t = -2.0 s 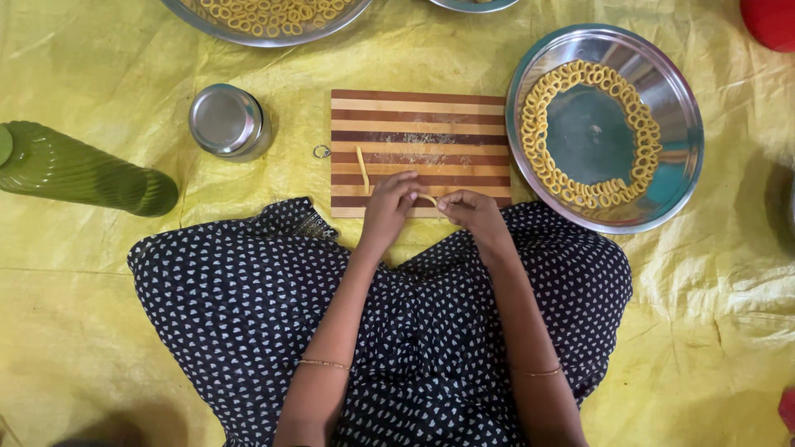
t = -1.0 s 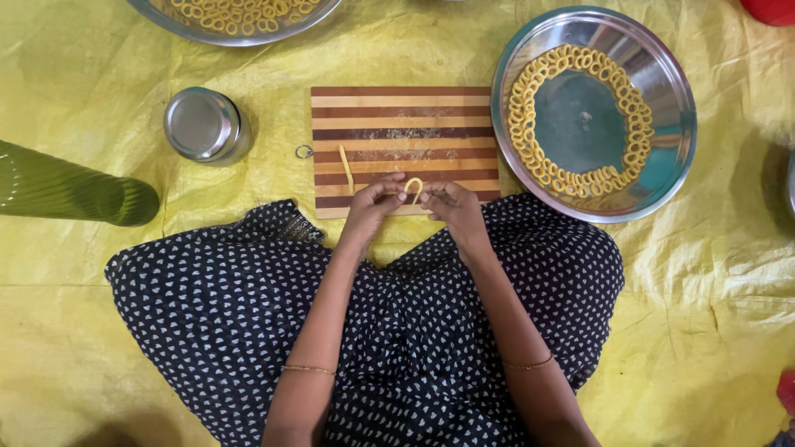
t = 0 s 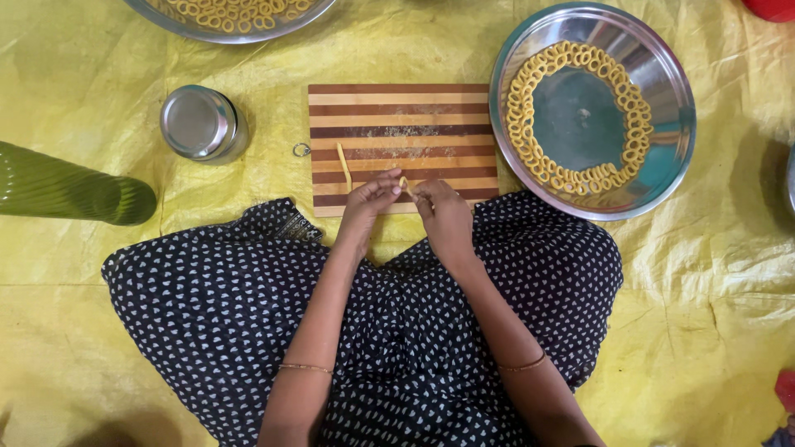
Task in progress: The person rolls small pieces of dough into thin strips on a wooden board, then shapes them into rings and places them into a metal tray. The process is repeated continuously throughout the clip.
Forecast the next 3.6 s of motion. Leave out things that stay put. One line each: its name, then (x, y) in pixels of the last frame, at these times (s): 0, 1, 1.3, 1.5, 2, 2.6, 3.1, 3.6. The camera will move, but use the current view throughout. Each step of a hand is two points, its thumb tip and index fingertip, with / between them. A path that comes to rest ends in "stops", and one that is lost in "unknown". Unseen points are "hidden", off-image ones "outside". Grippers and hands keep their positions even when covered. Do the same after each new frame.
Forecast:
right hand: (416, 197)/(419, 191) (421, 197)/(425, 182) (427, 190)/(429, 177) (421, 189)/(421, 178) stops

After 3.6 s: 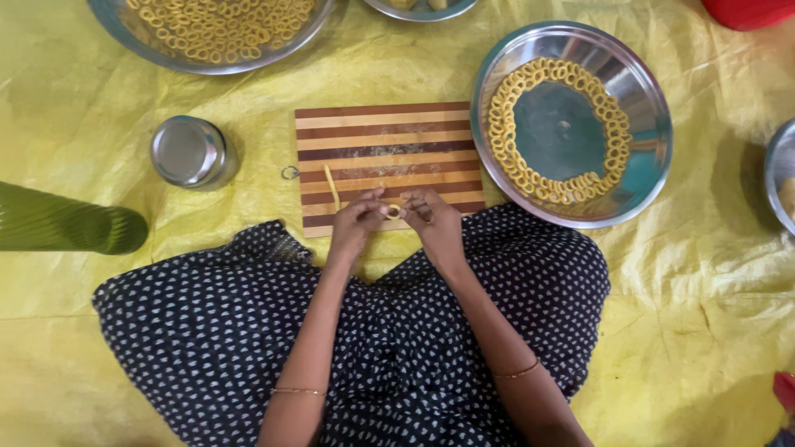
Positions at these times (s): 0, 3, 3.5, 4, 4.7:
round steel tray with a circle of dough rings: (571, 124) (556, 124) (556, 129) (561, 132) (566, 133)
right hand: (401, 210)/(406, 196) (626, 224)/(624, 199) (594, 230)/(590, 212) (591, 224)/(579, 202) (348, 206)/(346, 201)

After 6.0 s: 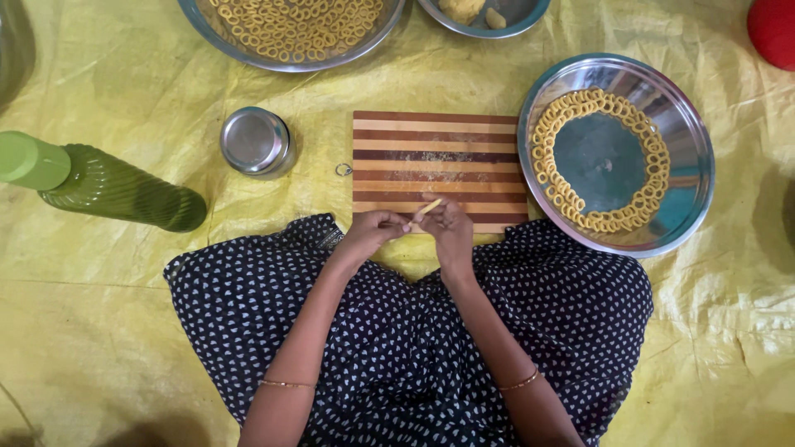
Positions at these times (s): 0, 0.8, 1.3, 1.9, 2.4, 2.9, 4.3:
yellow dough strip: (425, 211) hidden hidden hidden hidden hidden (444, 194)
left hand: (409, 229)/(408, 229) (385, 169)/(388, 154) (375, 160)/(369, 140) (380, 162)/(372, 141) (378, 153)/(371, 135) (379, 158)/(373, 136) (416, 192)/(383, 132)
right hand: (419, 215)/(423, 196) (418, 202)/(444, 173) (404, 95)/(426, 66) (437, 236)/(451, 199) (413, 87)/(438, 59) (428, 212)/(441, 178) (458, 178)/(475, 152)

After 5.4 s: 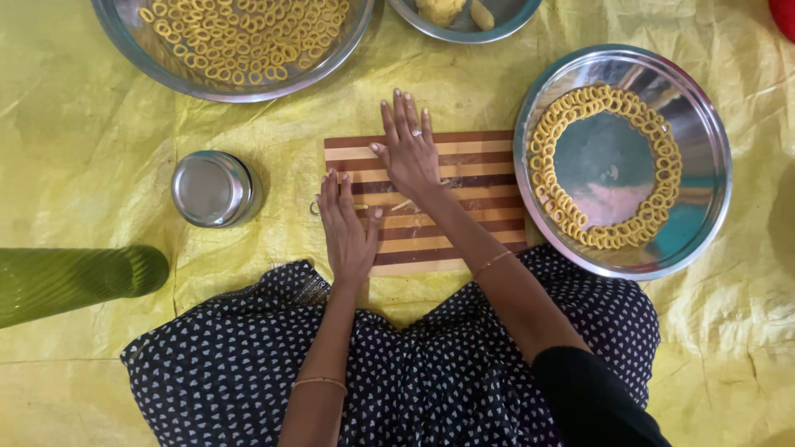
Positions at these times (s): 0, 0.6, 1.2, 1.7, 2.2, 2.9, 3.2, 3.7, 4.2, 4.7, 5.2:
yellow dough strip: (410, 201) (447, 241) (435, 253) (451, 246) (438, 256) (435, 241) (424, 240) (425, 246) (426, 253) (427, 260) (438, 214)
left hand: (379, 205)/(345, 172) (387, 209)/(366, 182) (415, 249)/(417, 232) (432, 260)/(438, 255) (430, 258)/(434, 253) (408, 250)/(408, 246) (396, 249)/(400, 242) (436, 223)/(423, 197) (450, 165)/(425, 130) (464, 246)/(437, 208) (466, 159)/(430, 118)
right hand: (373, 147)/(387, 105) (473, 237)/(468, 220) (452, 261)/(453, 253) (477, 258)/(468, 245) (453, 271)/(455, 244) (454, 250)/(448, 237) (451, 244)/(448, 234) (483, 226)/(485, 216) (490, 224)/(487, 214) stops

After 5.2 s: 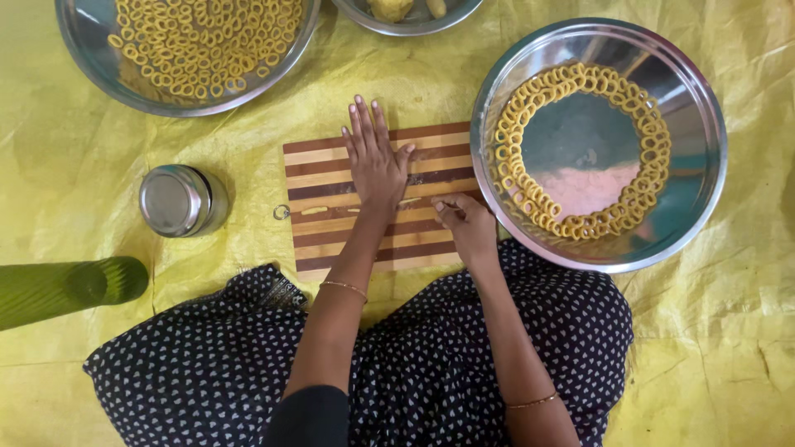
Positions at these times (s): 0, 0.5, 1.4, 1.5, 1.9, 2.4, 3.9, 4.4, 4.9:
yellow dough strip: (393, 205) (384, 248) (385, 248) (386, 248) (386, 252) hidden (386, 244) (371, 252) (374, 254)
left hand: (415, 145)/(375, 106) (435, 234)/(406, 193) (441, 218)/(415, 176) (445, 260)/(421, 216) (427, 283)/(397, 240) (397, 186)/(368, 146) (373, 270)/(382, 263) (367, 258)/(370, 249) (370, 260)/(373, 253)
right hand: (438, 206)/(436, 200) (442, 205)/(441, 200) (449, 202)/(445, 199) (459, 201)/(453, 196) (466, 200)/(459, 196) (460, 194)/(453, 195) (397, 246)/(392, 237) (384, 267)/(382, 241) (377, 270)/(381, 239)

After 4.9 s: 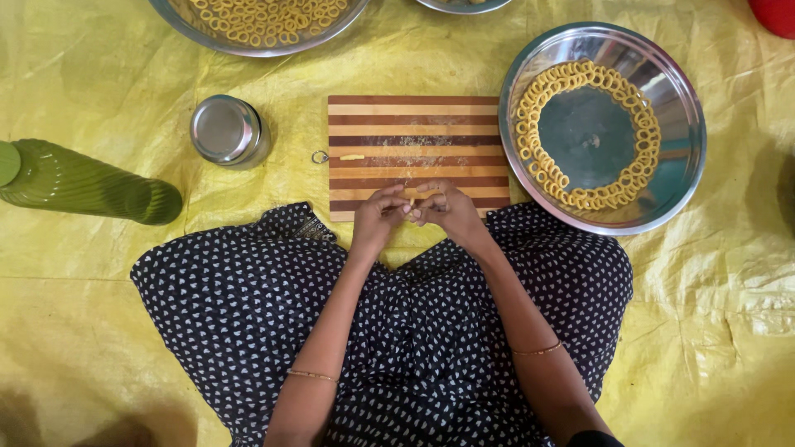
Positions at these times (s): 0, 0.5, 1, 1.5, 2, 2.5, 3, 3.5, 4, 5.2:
yellow dough strip: (412, 204) (414, 203) (398, 196) (396, 200) (393, 198) (393, 194) (393, 196) (393, 197) (395, 198) (586, 161)
left hand: (406, 210)/(409, 205) (408, 213)/(411, 205) (395, 198)/(400, 199) (392, 197)/(398, 197) (388, 190)/(397, 193) (390, 196)/(394, 194) (390, 201)/(394, 197) (392, 197)/(395, 197) (392, 198)/(395, 198) (371, 186)/(374, 186)
right hand: (418, 214)/(421, 189) (422, 208)/(426, 187) (432, 197)/(421, 184) (427, 199)/(422, 185) (427, 199)/(423, 184) (427, 199)/(422, 184) (426, 199)/(422, 184) (426, 200)/(424, 185) (423, 203)/(420, 189) (591, 155)/(587, 149)

